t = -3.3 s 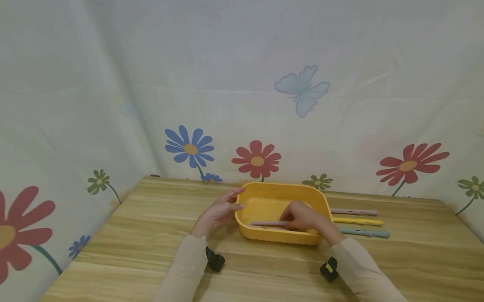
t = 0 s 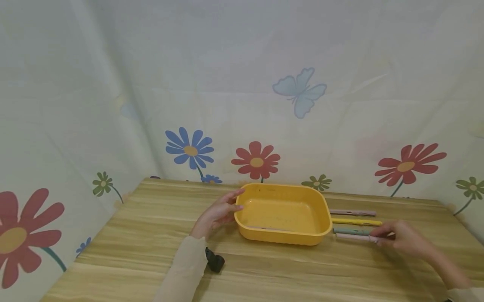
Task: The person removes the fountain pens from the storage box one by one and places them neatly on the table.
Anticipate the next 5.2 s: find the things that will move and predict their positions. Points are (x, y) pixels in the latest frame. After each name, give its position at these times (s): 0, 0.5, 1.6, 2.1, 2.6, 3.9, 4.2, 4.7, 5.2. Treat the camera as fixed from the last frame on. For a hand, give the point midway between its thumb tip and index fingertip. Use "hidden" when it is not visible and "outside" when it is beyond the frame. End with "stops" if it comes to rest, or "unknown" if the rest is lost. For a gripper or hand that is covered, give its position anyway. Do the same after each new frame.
pink fountain pen: (363, 238) (360, 241) (362, 244) (370, 246) stops
right hand: (365, 238) (363, 242) (364, 245) (359, 234) (336, 218) (280, 218) (277, 221) (276, 226) (273, 227)

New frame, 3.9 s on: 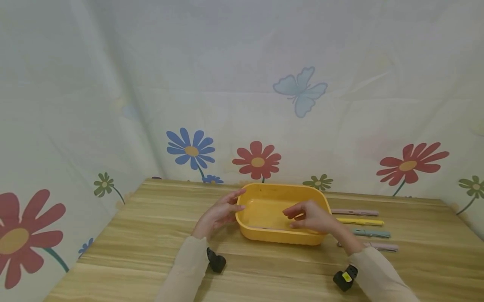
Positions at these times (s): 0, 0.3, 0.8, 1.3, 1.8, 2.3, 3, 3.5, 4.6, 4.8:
pale pink fountain pen: (273, 229) (273, 229) (273, 229) (274, 229) (283, 228) (274, 225) (281, 219) (297, 218) (348, 235) (357, 239)
right hand: (281, 218) (278, 221) (278, 226) (275, 227) (275, 227) (279, 223) (288, 219) (306, 219) (356, 236) (365, 242)

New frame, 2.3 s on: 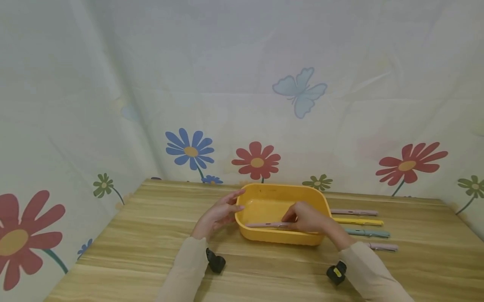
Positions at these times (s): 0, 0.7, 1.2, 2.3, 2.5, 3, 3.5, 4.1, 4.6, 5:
pale pink fountain pen: (273, 225) (280, 219) (296, 218) (349, 235) (357, 240) (366, 248) (371, 253) (372, 257) stops
right hand: (278, 224) (288, 219) (305, 219) (355, 236) (364, 242) (373, 249) (380, 254) (380, 257) stops

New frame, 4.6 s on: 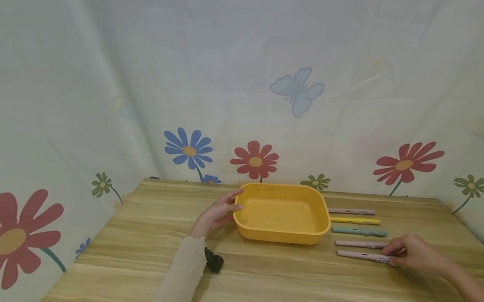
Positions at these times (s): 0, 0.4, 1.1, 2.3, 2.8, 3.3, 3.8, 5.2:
right hand: (377, 256) (377, 257) (378, 258) (329, 218) (306, 217) (286, 219) (277, 222) (275, 231)

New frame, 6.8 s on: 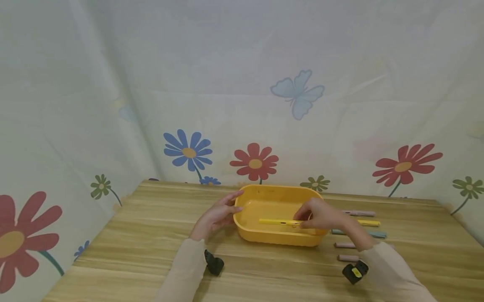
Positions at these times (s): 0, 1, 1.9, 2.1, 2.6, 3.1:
yellow fountain pen: (285, 222) (331, 230) (371, 266) (374, 269) (374, 273) (375, 274)
right hand: (291, 222) (335, 232) (377, 268) (377, 270) stops

